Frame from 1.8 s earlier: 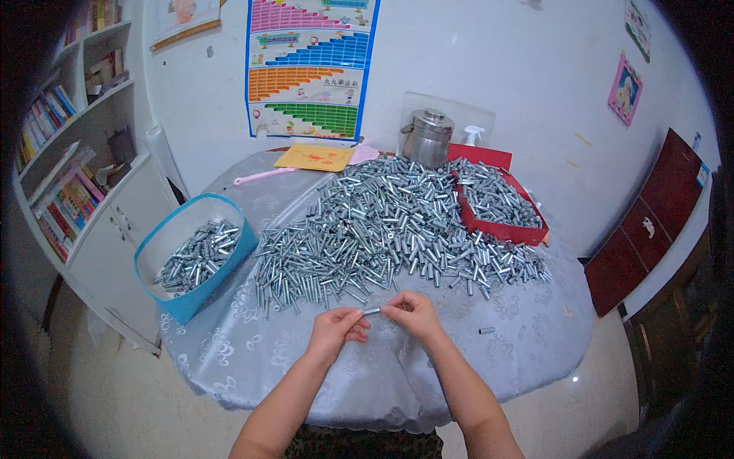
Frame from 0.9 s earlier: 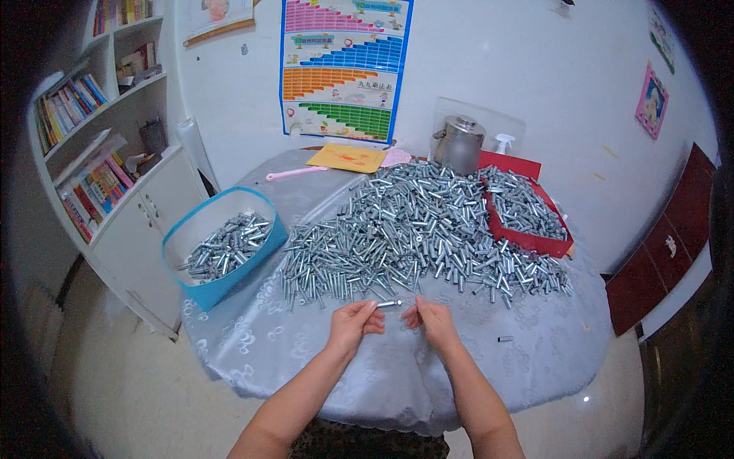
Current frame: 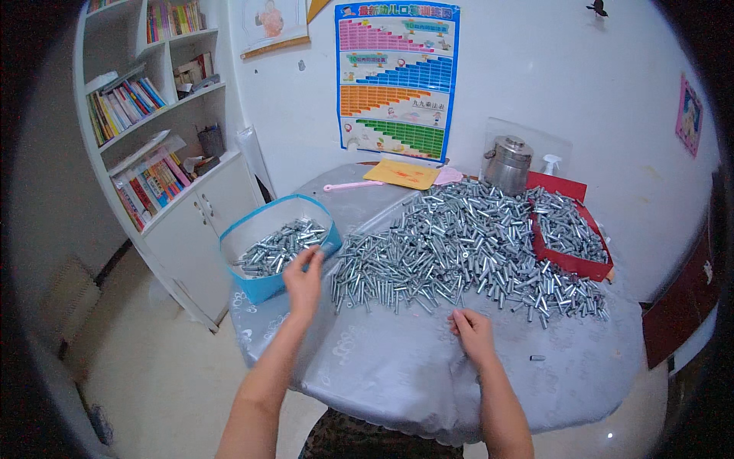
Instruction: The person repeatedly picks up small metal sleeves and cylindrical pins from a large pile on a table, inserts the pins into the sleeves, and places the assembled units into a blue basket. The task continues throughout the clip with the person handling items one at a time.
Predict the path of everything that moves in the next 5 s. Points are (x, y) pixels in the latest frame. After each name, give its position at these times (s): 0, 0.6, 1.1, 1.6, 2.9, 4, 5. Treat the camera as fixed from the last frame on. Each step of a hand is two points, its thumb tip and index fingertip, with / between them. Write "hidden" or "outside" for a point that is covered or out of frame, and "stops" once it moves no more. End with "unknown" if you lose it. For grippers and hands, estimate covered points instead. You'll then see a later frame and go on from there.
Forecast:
silver threaded pin: hidden hidden hidden hidden (364, 286) (428, 321) (420, 309)
silver metal sleeve: hidden hidden hidden hidden (481, 304) (437, 321) (423, 308)
left hand: (319, 255)/(316, 249) (343, 306)/(340, 301) (351, 313)/(348, 307) (396, 330)/(395, 324) (361, 286)/(356, 286) (423, 321)/(426, 321) (412, 310)/(413, 308)
right hand: (456, 313)/(451, 320) (454, 318)/(452, 321) (454, 318)/(453, 320) (477, 307)/(479, 299) (466, 306)/(473, 297) (435, 325)/(442, 317) (486, 309)/(487, 304)

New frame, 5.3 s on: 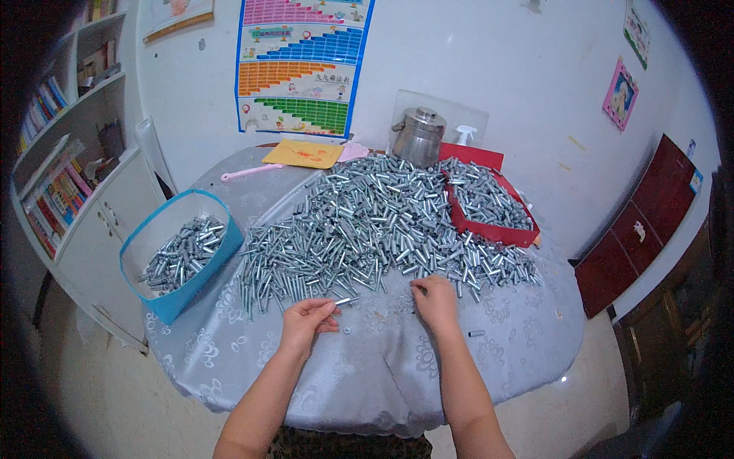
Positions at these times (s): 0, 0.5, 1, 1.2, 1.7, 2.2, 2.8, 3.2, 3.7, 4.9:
small silver hex nut: (346, 330) (346, 330) (346, 330) (346, 330) (346, 330) (346, 330) (346, 330) (346, 330) (346, 330) (362, 306)
right hand: (416, 289)/(416, 283) (411, 293)/(412, 288) (397, 298)/(403, 292) (390, 299)/(394, 294) (377, 303)/(379, 295) (363, 301)/(363, 293) (362, 304)/(362, 294) (365, 300)/(364, 290) (357, 309)/(358, 298) (367, 307)/(366, 304)

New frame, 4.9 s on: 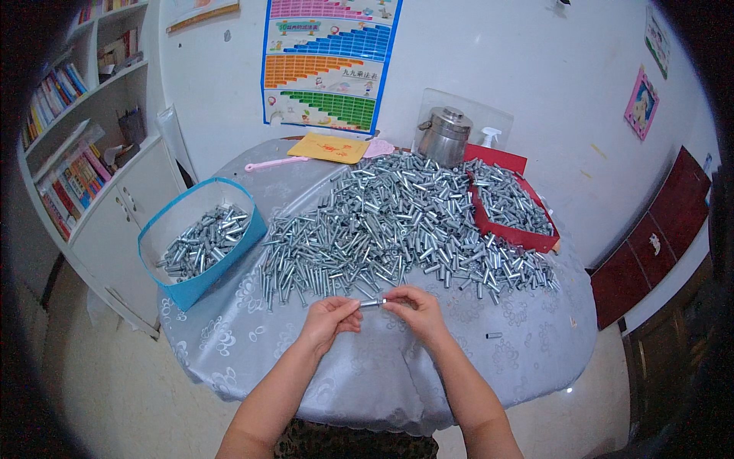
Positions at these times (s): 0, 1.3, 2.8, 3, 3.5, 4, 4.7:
silver threaded pin: (367, 304) (319, 273) hidden hidden hidden hidden hidden
silver metal sleeve: (369, 303) (321, 272) hidden hidden hidden hidden hidden
silver threaded pin: hidden hidden (347, 284) (352, 294) (369, 300) (359, 311) (349, 303)
silver metal sleeve: hidden hidden (424, 275) (420, 278) (394, 288) (367, 310) (348, 303)
left hand: (355, 302)/(358, 306) (315, 275)/(313, 272) (347, 291)/(343, 294) (354, 301)/(350, 302) (360, 303)/(361, 306) (359, 297)/(365, 299) (344, 291)/(348, 297)
right hand: (388, 303)/(387, 300) (398, 293)/(388, 301) (428, 281)/(435, 264) (423, 283)/(427, 271) (398, 292)/(402, 277) (367, 317)/(368, 305) (438, 287)/(442, 279)

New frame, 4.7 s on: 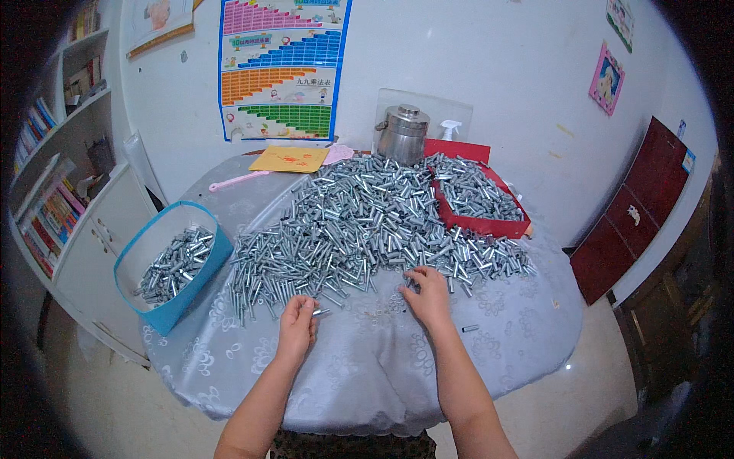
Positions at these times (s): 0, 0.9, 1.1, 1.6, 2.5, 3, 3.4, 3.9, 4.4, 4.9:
right hand: (408, 287)/(411, 277) (387, 266)/(389, 242) (387, 267)/(391, 249) (408, 296)/(407, 287) (384, 258)/(384, 246) (376, 257)/(382, 244) (381, 281)/(380, 267) (383, 292)/(382, 275) (361, 292)/(364, 267) (417, 294)/(413, 276)

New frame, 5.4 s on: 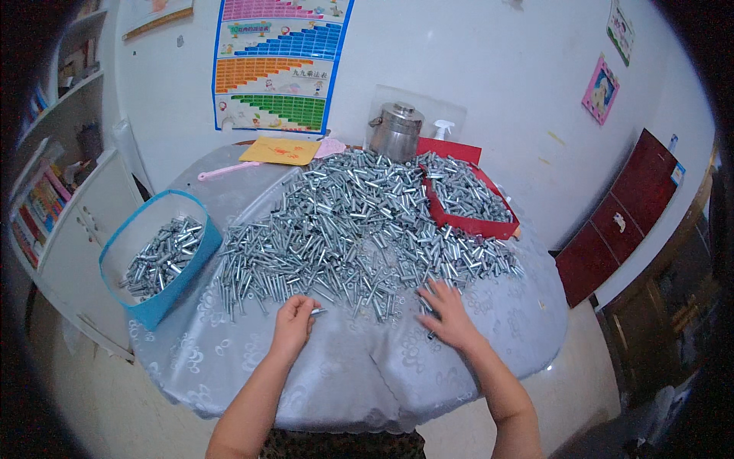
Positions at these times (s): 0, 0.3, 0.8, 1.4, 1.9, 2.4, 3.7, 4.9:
silver threaded pin: (315, 311) (316, 310) (312, 309) (303, 303) (300, 303) (301, 303) (328, 307) (328, 304)
silver metal sleeve: (315, 311) (316, 310) (312, 309) (303, 303) (300, 303) (301, 303) (330, 306) (329, 304)
left hand: (311, 300)/(316, 307) (312, 299)/(317, 307) (305, 297)/(312, 304) (295, 293)/(303, 299) (291, 292)/(300, 299) (294, 292)/(301, 298) (320, 304)/(322, 305) (318, 304)/(321, 306)
right hand: (425, 312)/(426, 288) (431, 299)/(432, 278) (326, 317)/(334, 283) (330, 303)/(347, 273) (329, 332)/(321, 301) (316, 308)/(329, 275) (341, 311)/(338, 305) (368, 298)/(366, 292)

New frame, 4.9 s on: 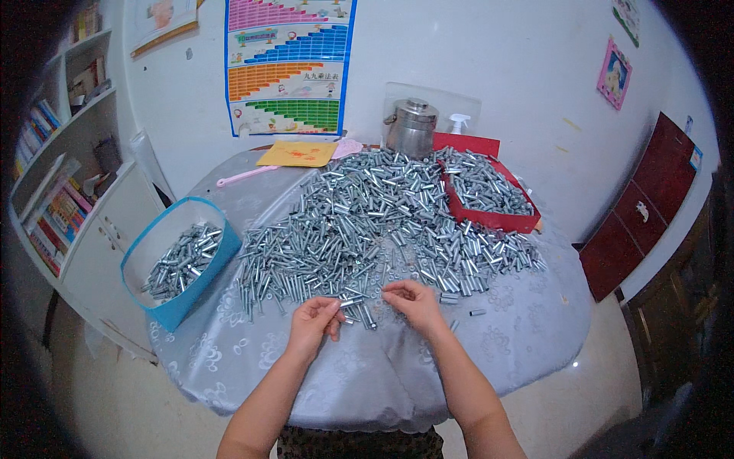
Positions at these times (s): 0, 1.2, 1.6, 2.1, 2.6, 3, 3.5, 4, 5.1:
right hand: (386, 297)/(385, 291) (397, 311)/(398, 305) (379, 305)/(379, 301) (373, 306)/(368, 302) (391, 300)/(390, 292) (386, 302)/(389, 294) (371, 306)/(369, 294) (371, 307)/(371, 307) (373, 305)/(377, 309)

